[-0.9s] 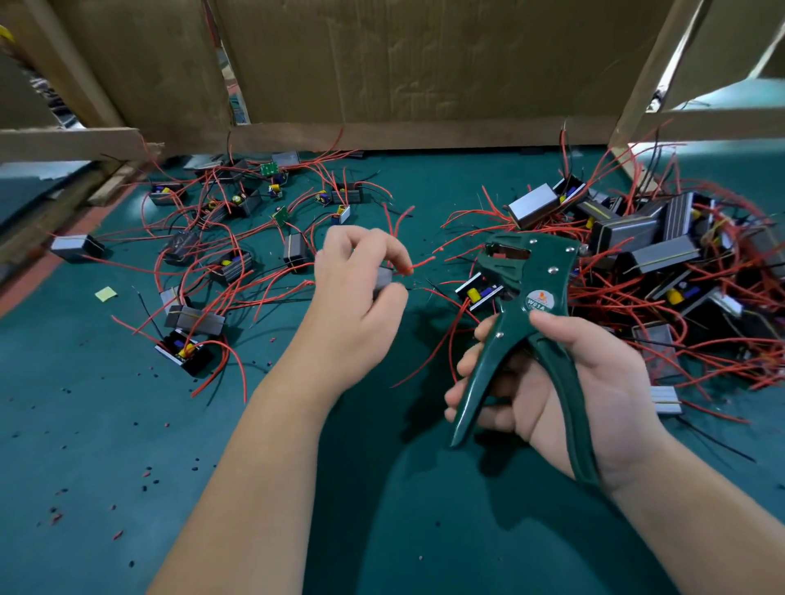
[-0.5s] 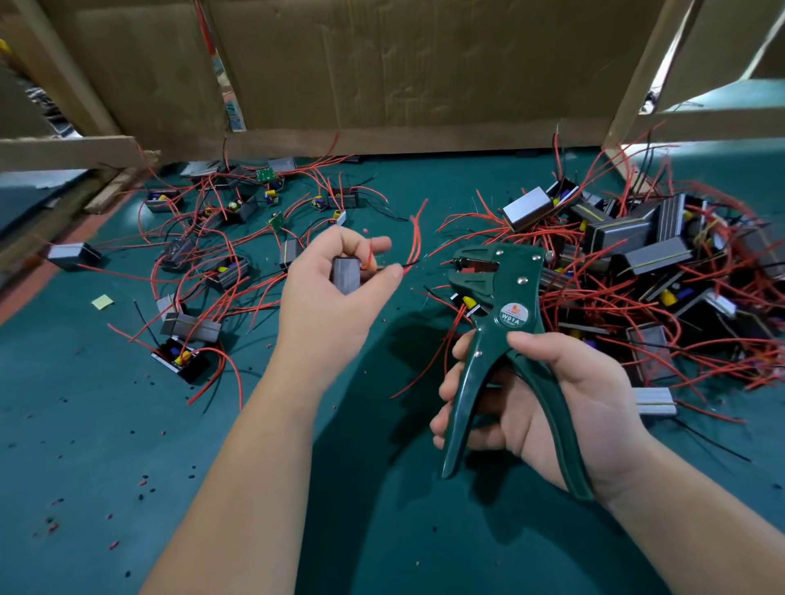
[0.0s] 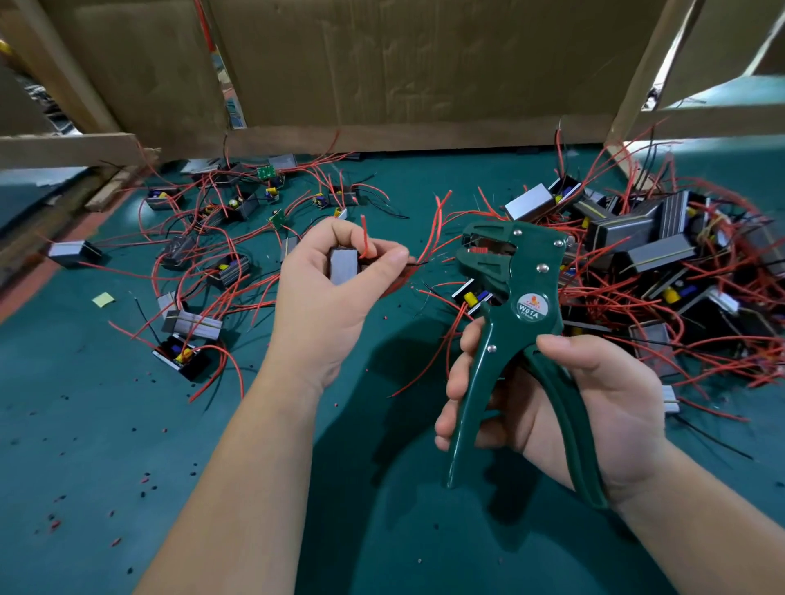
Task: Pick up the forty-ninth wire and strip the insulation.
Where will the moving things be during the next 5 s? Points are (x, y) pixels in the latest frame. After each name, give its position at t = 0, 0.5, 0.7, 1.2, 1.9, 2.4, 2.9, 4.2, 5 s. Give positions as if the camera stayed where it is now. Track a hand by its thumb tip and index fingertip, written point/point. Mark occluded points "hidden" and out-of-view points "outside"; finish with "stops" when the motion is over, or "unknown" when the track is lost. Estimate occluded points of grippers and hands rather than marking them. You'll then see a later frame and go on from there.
green wire stripper: (520, 319) (500, 333) (498, 336) (500, 337) (543, 302) (516, 314) (616, 265) (510, 312) (513, 311)
grey metal module with red and black wires: (343, 265) (350, 266) (349, 267) (353, 269) (400, 305) (424, 312) hidden hidden hidden
left hand: (406, 257)/(369, 255) (415, 272)/(373, 258) (415, 273)/(373, 259) (416, 278)/(377, 262) (404, 247)/(418, 263) (387, 219)/(434, 264) (375, 295)/(360, 247) (342, 272)/(330, 276) (267, 302)/(259, 286)
right hand: (537, 351)/(451, 345) (509, 374)/(436, 372) (500, 384)/(437, 377) (504, 349)/(448, 391) (535, 307)/(477, 327) (517, 334)/(421, 328) (548, 299)/(526, 248) (515, 350)/(442, 317) (519, 360)/(441, 314)

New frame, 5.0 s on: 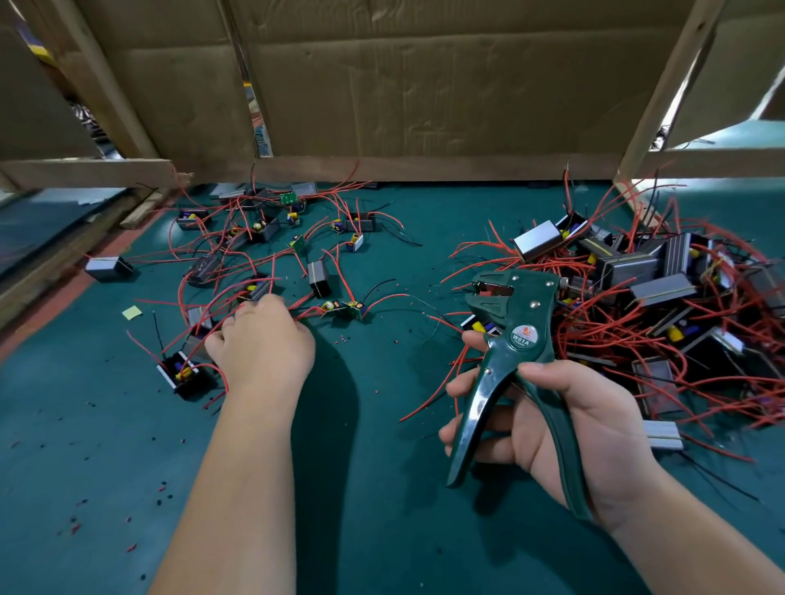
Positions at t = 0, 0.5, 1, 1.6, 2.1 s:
green wire stripper: (516, 343) (517, 342) (515, 346) (519, 339) (485, 340)
dark wired module with yellow part: (255, 292) (268, 279) (285, 262) stops
open black module with red wires: (185, 374) (185, 374) (193, 359) (221, 344) (221, 344)
left hand: (283, 322)/(276, 306) (293, 300)/(278, 209) (291, 307)/(247, 275) (313, 273)/(321, 242) (394, 326)/(388, 292)
right hand: (520, 391)/(448, 342) (529, 390)/(448, 338) (526, 397)/(446, 341) (551, 378)/(444, 337) (511, 382)/(448, 360)

